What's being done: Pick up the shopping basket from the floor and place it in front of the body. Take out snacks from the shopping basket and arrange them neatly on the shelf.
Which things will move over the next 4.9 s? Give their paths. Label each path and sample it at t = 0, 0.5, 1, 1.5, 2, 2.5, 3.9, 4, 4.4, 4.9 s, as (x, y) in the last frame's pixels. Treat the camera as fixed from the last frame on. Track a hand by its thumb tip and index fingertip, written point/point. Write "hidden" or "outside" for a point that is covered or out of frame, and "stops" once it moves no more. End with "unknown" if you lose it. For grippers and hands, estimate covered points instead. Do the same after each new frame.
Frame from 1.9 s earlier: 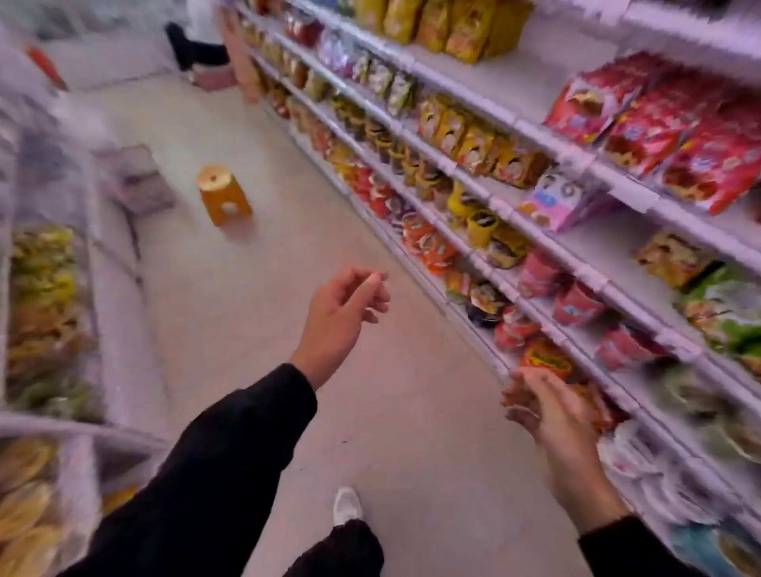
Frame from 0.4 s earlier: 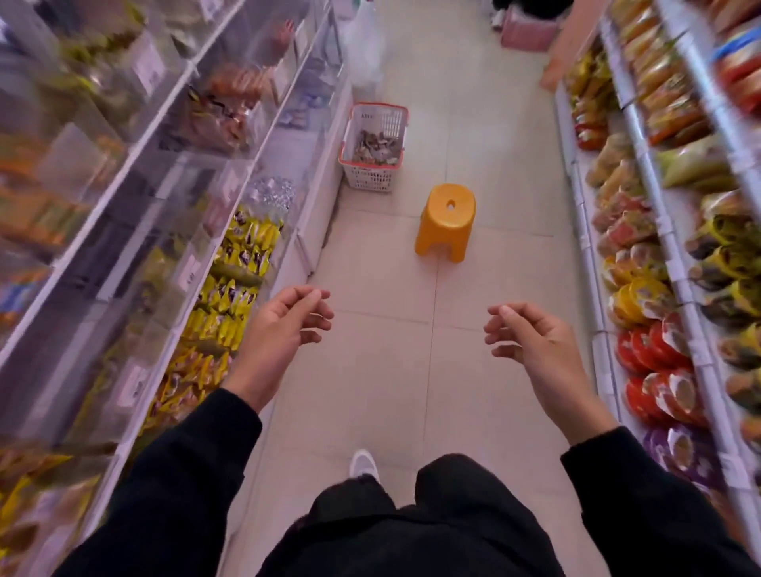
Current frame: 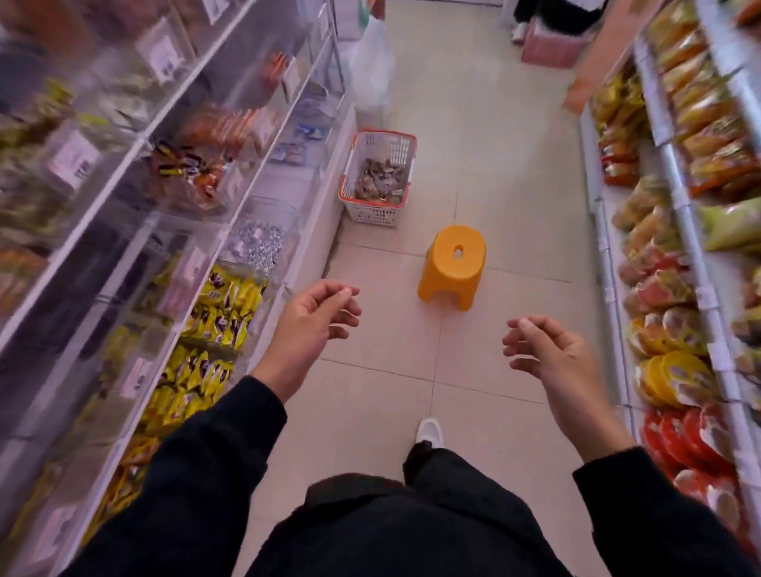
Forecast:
white shopping basket with red handles: (378, 177) (378, 177) (378, 177) (378, 177) (378, 177) (378, 177) (361, 245) (361, 244) (361, 227) (361, 227)
left hand: (346, 293)/(357, 295) (266, 148)/(275, 146) (338, 45)/(344, 42) (282, 53)/(288, 46) (310, 106)/(315, 106) (359, 203)/(359, 203) (323, 285)/(335, 290) (323, 285)/(335, 290) (321, 217)/(319, 222) (308, 200)/(297, 195)
right hand: (523, 322)/(507, 328) (408, 134)/(402, 143) (446, 67)/(437, 71) (360, 30)/(357, 31) (342, 83)/(344, 86) (364, 194)/(364, 198) (348, 198)/(353, 199) (348, 198)/(352, 199) (337, 180)/(329, 178) (312, 184)/(310, 186)

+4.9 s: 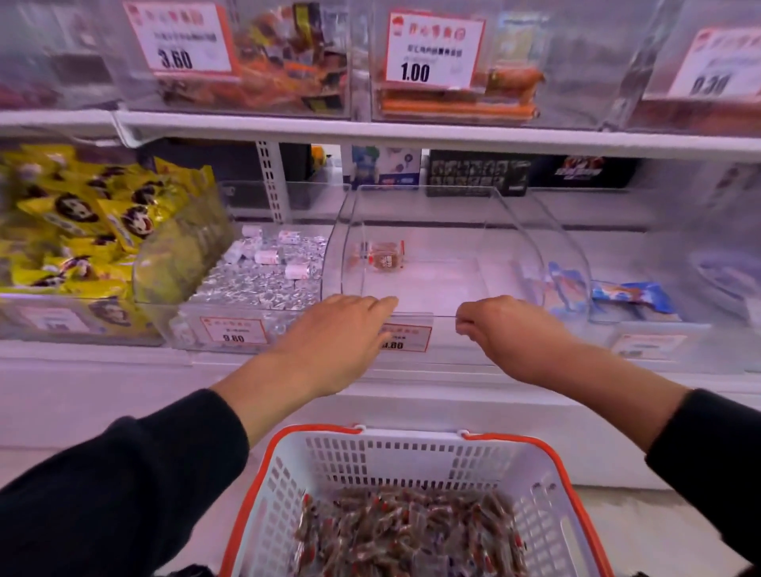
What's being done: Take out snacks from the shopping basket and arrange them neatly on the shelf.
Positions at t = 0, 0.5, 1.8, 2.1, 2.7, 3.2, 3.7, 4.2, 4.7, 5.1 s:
clear plastic bin with 10.80 price tag: (430, 268) (434, 285) (427, 388) stops
bunch of clear-wrapped brown snacks: hidden hidden hidden hidden hidden (418, 564) outside (407, 461) (439, 405) (429, 432)
left hand: (390, 325)/(396, 293) (370, 330)/(396, 311) outside/(326, 550) (344, 569)/(329, 561) outside/(337, 574) outside/(334, 569) outside (389, 447)/(393, 447) (413, 401)/(447, 395) (423, 401)/(455, 399)
right hand: (463, 326)/(460, 327) (458, 340)/(465, 354) (458, 563)/(470, 526) (429, 534)/(441, 529) outside outside/(428, 568) outside/(423, 561) (436, 463)/(420, 419) (447, 412)/(429, 352) (434, 433)/(409, 358)

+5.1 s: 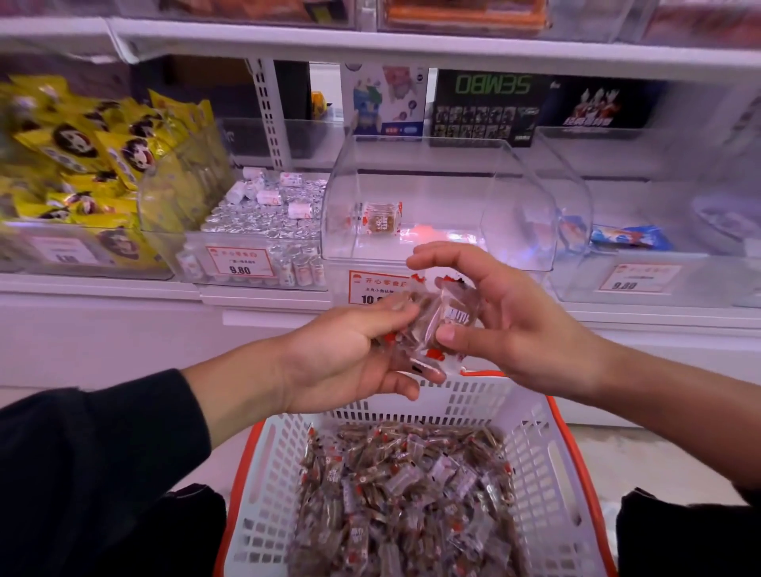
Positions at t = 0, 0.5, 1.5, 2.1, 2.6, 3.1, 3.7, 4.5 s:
clear plastic bin with 10.80 price tag: (438, 217) (438, 217) (447, 247) (443, 245) (437, 228) stops
bunch of clear-wrapped brown snacks: (430, 324) (417, 319) (373, 220) (378, 228) stops
bunch of clear-wrapped brown snacks: hidden hidden hidden hidden hidden hidden (405, 452) (430, 360)
left hand: (425, 307)/(455, 310) (452, 328)/(451, 305) (332, 223)/(325, 234) (323, 236)/(292, 247) (353, 527)/(323, 510) (353, 536)/(358, 517) (396, 446)/(382, 450) (402, 345)/(409, 340)
right hand: (434, 334)/(412, 267) (435, 340)/(421, 262) (376, 240)/(386, 211) (365, 154)/(369, 157) (460, 548)/(452, 476) (428, 532)/(423, 520) (433, 466)/(415, 444) (452, 377)/(424, 342)

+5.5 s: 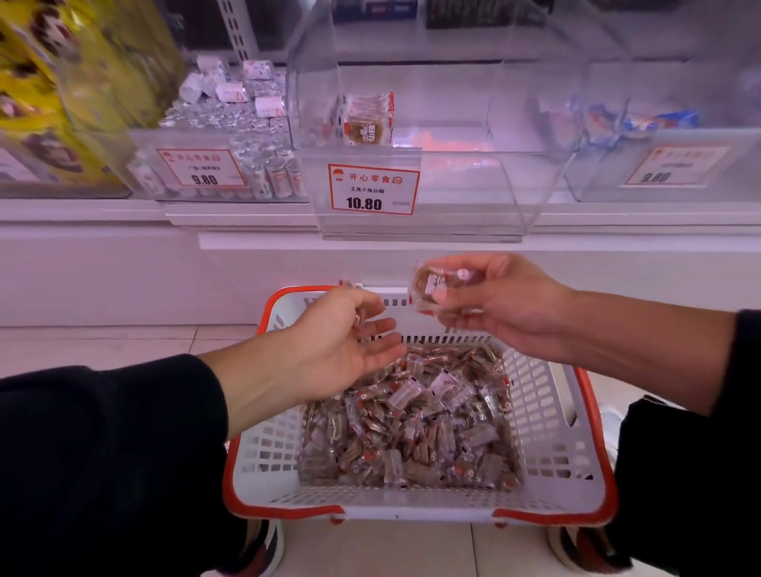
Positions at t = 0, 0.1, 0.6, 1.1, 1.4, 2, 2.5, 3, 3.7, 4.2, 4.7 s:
clear plastic bin with 10.80 price tag: (434, 133) (434, 133) (434, 133) (434, 133) (434, 133) (450, 138) (448, 140) (438, 134) (428, 211) stops
bunch of clear-wrapped brown snacks: (438, 289) (423, 273) (413, 236) (411, 254) (426, 254) (413, 57) (369, 133) (368, 144) (358, 136) stops
left hand: (384, 305)/(394, 312) (393, 297)/(424, 317) (394, 240)/(430, 248) (419, 270)/(446, 275) (394, 291)/(424, 256) (285, 28)/(275, 50) (304, 115)/(283, 142) (308, 103)/(289, 143) (331, 415)/(320, 400) (371, 456)/(359, 419) (373, 454)/(372, 458)
right hand: (433, 304)/(420, 269) (428, 276)/(415, 235) (448, 231)/(421, 197) (429, 274)/(404, 182) (420, 278)/(405, 215) (406, 69)/(402, 27) (369, 162)/(370, 102) (360, 159)/(383, 139) (434, 455)/(416, 403) (397, 446)/(404, 413) (428, 438)/(428, 427)

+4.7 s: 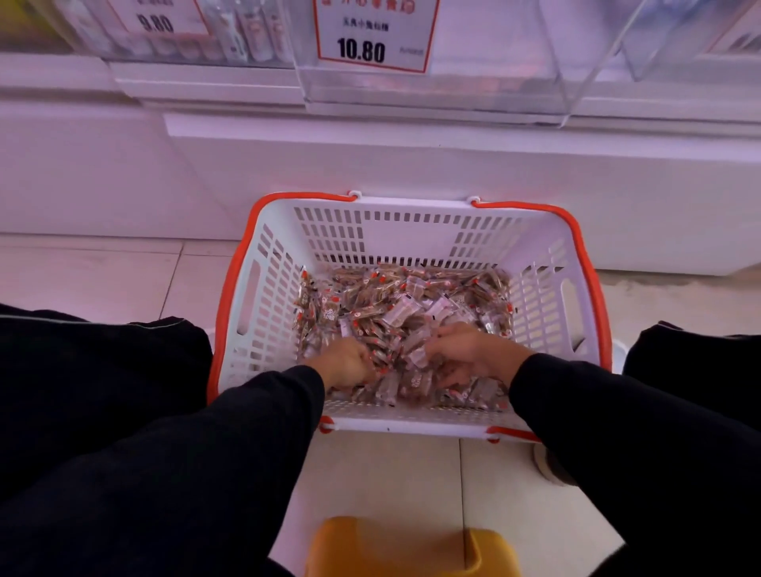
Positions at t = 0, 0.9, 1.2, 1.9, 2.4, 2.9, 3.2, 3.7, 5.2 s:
clear plastic bin with 10.80 price tag: (449, 59) (449, 59) (449, 59) (449, 59) (449, 59) (449, 59) (449, 59) (449, 59) outside
bunch of clear-wrapped brown snacks: (419, 353) (410, 349) (426, 363) (406, 356) (387, 141) (409, 157) (402, 176) (420, 93) (358, 4)
left hand: (367, 373)/(366, 376) (374, 382)/(392, 368) (385, 405)/(387, 391) (372, 388)/(377, 387) (338, 172)/(395, 160) (400, 78)/(461, 107) (393, 50)/(413, 143) outside/(449, 90) outside
right hand: (424, 360)/(425, 350) (412, 359)/(412, 342) (441, 371)/(438, 361) (427, 357)/(425, 330) (468, 107)/(428, 60) (437, 133)/(412, 107) (437, 153)/(397, 116) (441, 62)/(404, 20) (338, 25)/outside

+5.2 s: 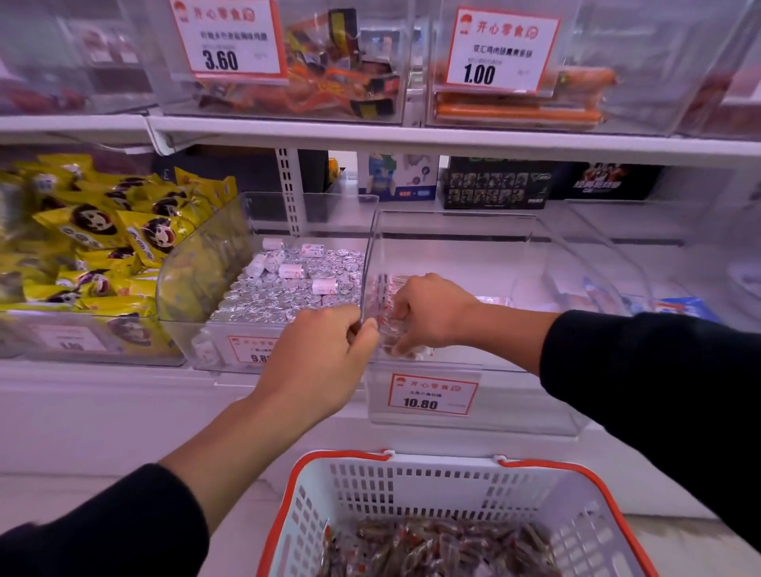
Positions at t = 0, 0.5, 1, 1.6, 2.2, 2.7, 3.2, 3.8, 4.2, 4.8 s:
clear plastic bin with 10.80 price tag: (482, 324) (496, 315) (496, 315) (496, 315) (496, 315) (496, 315) (496, 315) (496, 315) (496, 315) (484, 323)
bunch of clear-wrapped brown snacks: (398, 327) (413, 337) stops
bunch of clear-wrapped brown snacks: hidden hidden hidden outside outside (516, 443) (518, 420) (504, 444) (522, 448) (429, 330)
left hand: (374, 314)/(351, 349) (364, 443)/(334, 460) outside outside outside (477, 468)/(494, 414) (486, 404)/(509, 387) (537, 444)/(503, 409) (501, 404)/(503, 419) (377, 308)/(351, 342)
right hand: (390, 353)/(407, 328) (427, 395)/(438, 403) outside outside outside (577, 472)/(528, 426) (541, 450)/(534, 393) (502, 489)/(508, 421) (495, 482)/(500, 414) (427, 342)/(432, 327)

